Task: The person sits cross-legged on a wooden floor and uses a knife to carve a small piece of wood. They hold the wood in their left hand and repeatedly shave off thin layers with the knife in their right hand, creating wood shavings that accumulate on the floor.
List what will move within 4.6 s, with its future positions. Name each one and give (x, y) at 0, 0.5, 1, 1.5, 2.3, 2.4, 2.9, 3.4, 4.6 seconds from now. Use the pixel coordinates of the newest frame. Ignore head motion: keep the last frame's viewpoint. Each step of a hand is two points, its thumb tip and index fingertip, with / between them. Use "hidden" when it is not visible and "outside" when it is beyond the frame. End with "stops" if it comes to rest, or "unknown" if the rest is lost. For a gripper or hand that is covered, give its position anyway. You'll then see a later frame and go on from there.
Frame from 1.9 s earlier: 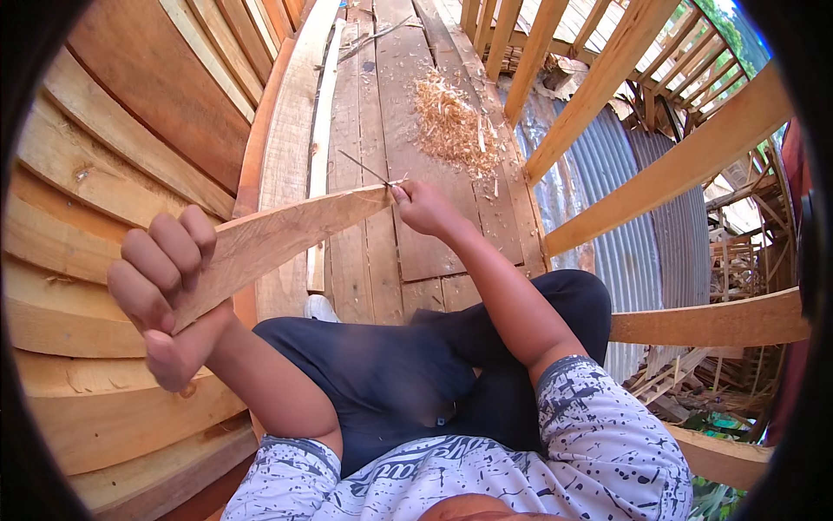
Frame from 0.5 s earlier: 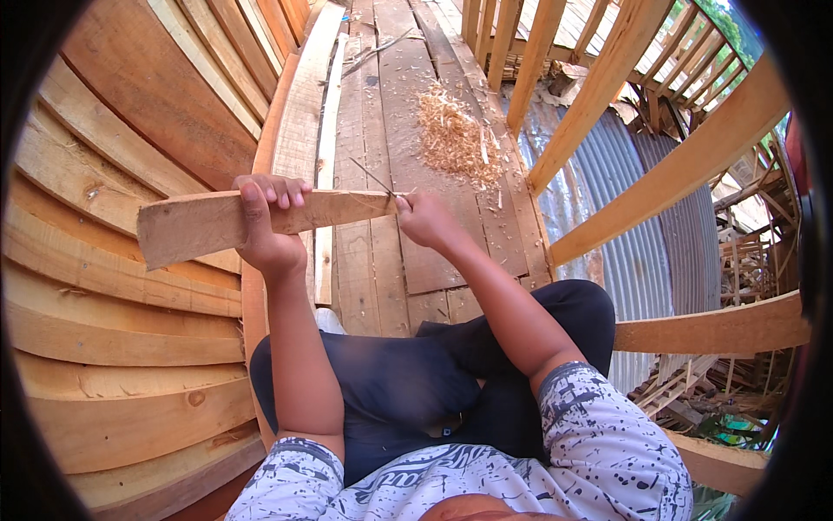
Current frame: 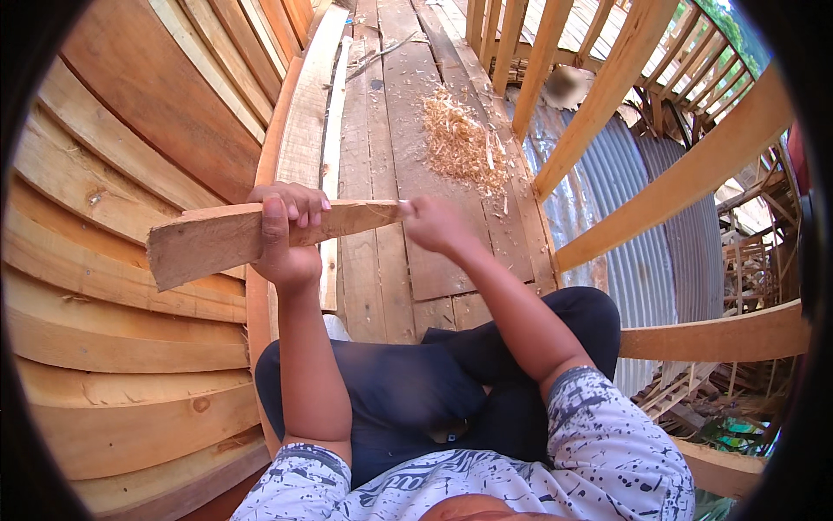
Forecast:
flat wooden slat: (286, 227) (287, 225) (281, 222) (273, 227) (281, 216) (272, 224) (268, 224) (252, 230) (246, 230)
carving knife: (394, 201) (403, 205) (415, 206) (365, 200) (427, 206) (417, 214) (436, 200) (480, 219) (451, 180)
left hand: (266, 198)/(283, 215) (258, 202)/(270, 208) (247, 195)/(259, 202) (245, 200)/(259, 206) (235, 197)/(252, 200) (227, 204)/(245, 207) (228, 209)/(242, 212) (203, 217)/(216, 224) (196, 217)/(208, 224)
right hand: (406, 206)/(414, 217) (407, 209)/(414, 221) (413, 211)/(421, 222) (397, 213)/(403, 220) (421, 212)/(425, 220) (413, 218)/(420, 224) (441, 200)/(450, 208) (493, 222)/(490, 209) (459, 202)/(462, 195)

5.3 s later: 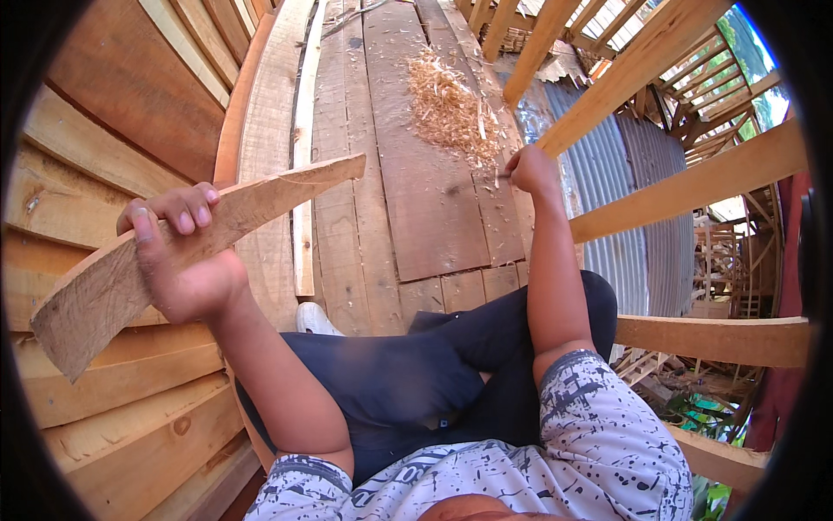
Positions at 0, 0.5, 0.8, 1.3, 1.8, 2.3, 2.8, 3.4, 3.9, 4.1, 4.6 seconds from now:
flat wooden slat: (219, 221) (221, 221) (231, 216) (282, 200) (274, 200) (285, 197) (286, 151) (342, 242) (397, 115) (410, 129) (437, 116)
carving knife: (501, 175) (489, 150) (456, 146) (410, 166) (361, 163) (367, 155) (387, 145) (388, 166) (390, 112) (413, 101) (437, 115)
left hand: (138, 224)/(154, 223) (146, 216)/(162, 222) (157, 219)/(172, 223) (225, 190)/(241, 195) (216, 191)/(232, 195) (229, 202)/(241, 207) (321, 146)/(268, 97) (156, 284)/(235, 227) (150, 60)/(295, 50) (163, 146)/(292, 98) (244, 57)/(327, 45)
right hand: (509, 175)/(510, 166) (506, 165)/(506, 159) (477, 157)/(479, 159) (401, 173)/(406, 196) (383, 176)/(392, 177) (380, 185)/(384, 184) (403, 175)/(407, 177) (391, 188)/(388, 204) (416, 148)/(399, 173) (429, 139)/(409, 165) (448, 146)/(427, 165)

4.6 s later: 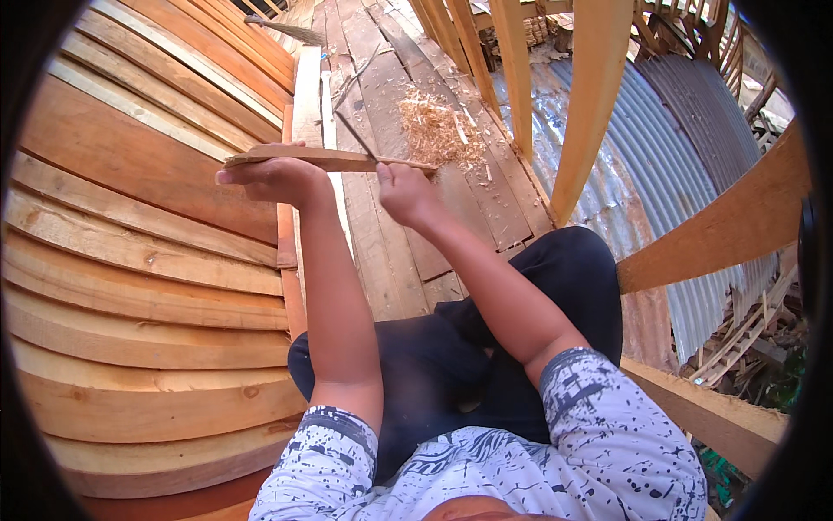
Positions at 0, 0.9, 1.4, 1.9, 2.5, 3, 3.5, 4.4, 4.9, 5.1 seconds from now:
flat wooden slat: (325, 159) (340, 155) (321, 161) (324, 151) (317, 159) (323, 148) (308, 163) (304, 169) (305, 171) (318, 162)
carving knife: (366, 148) (423, 171) (370, 166) (399, 164) (399, 169) (418, 163) (373, 172) (353, 170) (360, 169) (420, 167)
left hand: (216, 185)/(261, 154) (229, 168)/(273, 136) (214, 171)/(257, 141) (206, 160)/(253, 130) (202, 176)/(249, 142) (198, 171)/(246, 146) (189, 186)/(235, 162) (197, 193)/(233, 158) (193, 195)/(230, 163) (200, 192)/(243, 156)
right hand: (378, 166)/(382, 183) (418, 181)/(420, 189) (396, 180)/(396, 186) (398, 168)/(402, 181) (402, 169)/(407, 180) (414, 178)/(417, 186) (394, 187)/(398, 193) (383, 171)/(385, 175) (366, 177)/(377, 186) (403, 170)/(409, 179)

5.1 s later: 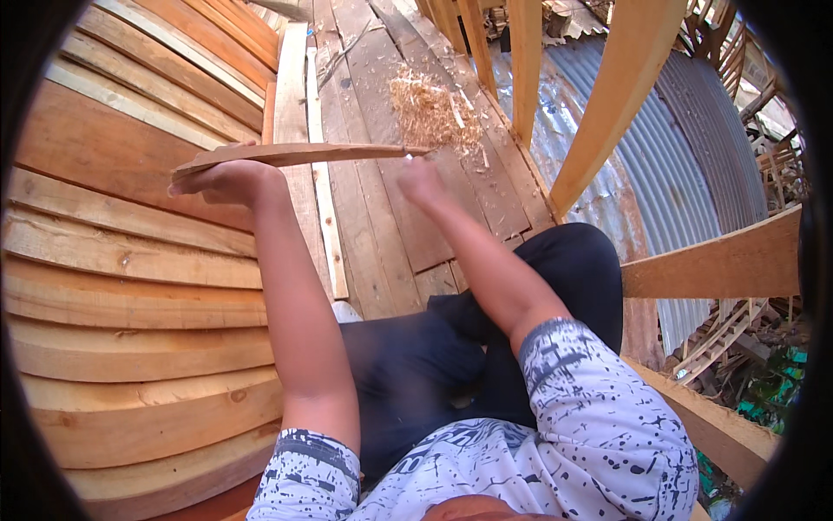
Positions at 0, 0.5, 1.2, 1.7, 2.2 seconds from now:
carving knife: (407, 155) (405, 153) (383, 151) (375, 150) (396, 152)
left hand: (169, 195)/(216, 150) (171, 175)/(216, 131) (166, 172)/(208, 133) (166, 173)/(204, 138) (170, 179)/(215, 133)
right hand: (390, 159)/(396, 167) (397, 170)/(400, 174) (372, 165)/(380, 166) (367, 160)/(375, 164) (385, 163)/(395, 167)

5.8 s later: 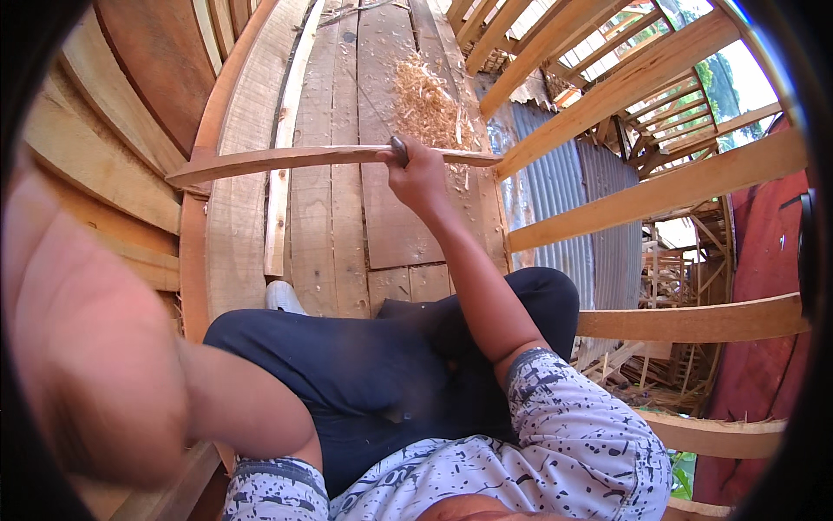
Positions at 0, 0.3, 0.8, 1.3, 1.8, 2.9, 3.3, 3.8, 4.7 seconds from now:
flat wooden slat: (338, 155) (366, 127) (389, 70) (431, 152) (393, 62) (249, 126) (276, 136) (341, 132) (328, 159)
carving knife: (388, 132) (435, 119) (498, 88) (517, 91) (450, 82) (414, 104) (425, 115) (449, 129) (481, 133)
right hand: (383, 151)/(395, 157) (419, 127)/(429, 128) (467, 116)/(468, 121) (490, 119)/(499, 95) (437, 122)/(431, 125) (409, 148)/(406, 145) (421, 149)/(424, 147) (458, 157)/(462, 168) (491, 166)/(491, 170)

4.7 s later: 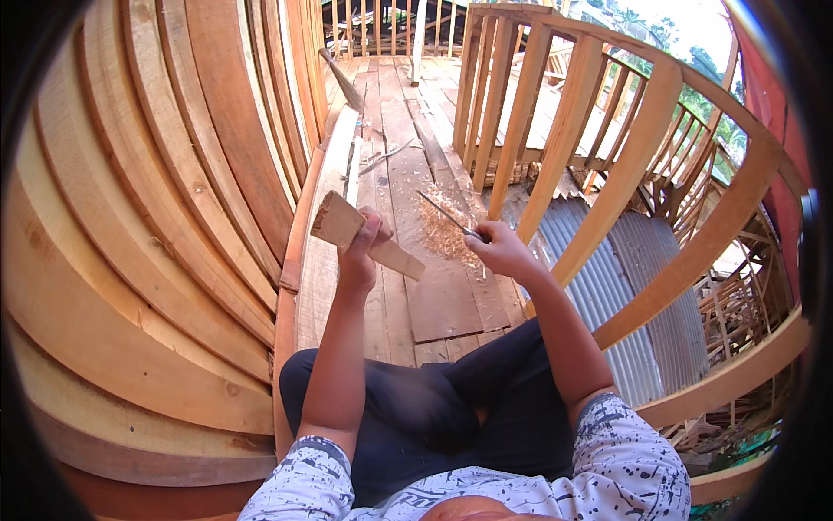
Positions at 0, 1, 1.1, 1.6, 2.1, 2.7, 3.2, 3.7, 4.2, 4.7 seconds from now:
flat wooden slat: (368, 241) (361, 228) (362, 230) (356, 232) (353, 232) (348, 234) (341, 235) (371, 237) (367, 238) (376, 240)
carving knife: (457, 223) (407, 258) (406, 252) (396, 251) (397, 253) (394, 259) (389, 259) (420, 259) stops
left hand: (373, 221)/(375, 231) (360, 206)/(362, 229) (359, 209)/(359, 232) (354, 210)/(353, 234) (358, 212)/(358, 235) (355, 213)/(355, 236) (341, 213)/(344, 236) (389, 221)/(386, 240) stops
right hand: (465, 240)/(473, 245) (416, 267)/(420, 274) (411, 266)/(415, 275) (408, 266)/(412, 272) (411, 269)/(415, 273) (413, 270)/(418, 275) (404, 268)/(409, 275) (430, 258)/(429, 279) stops

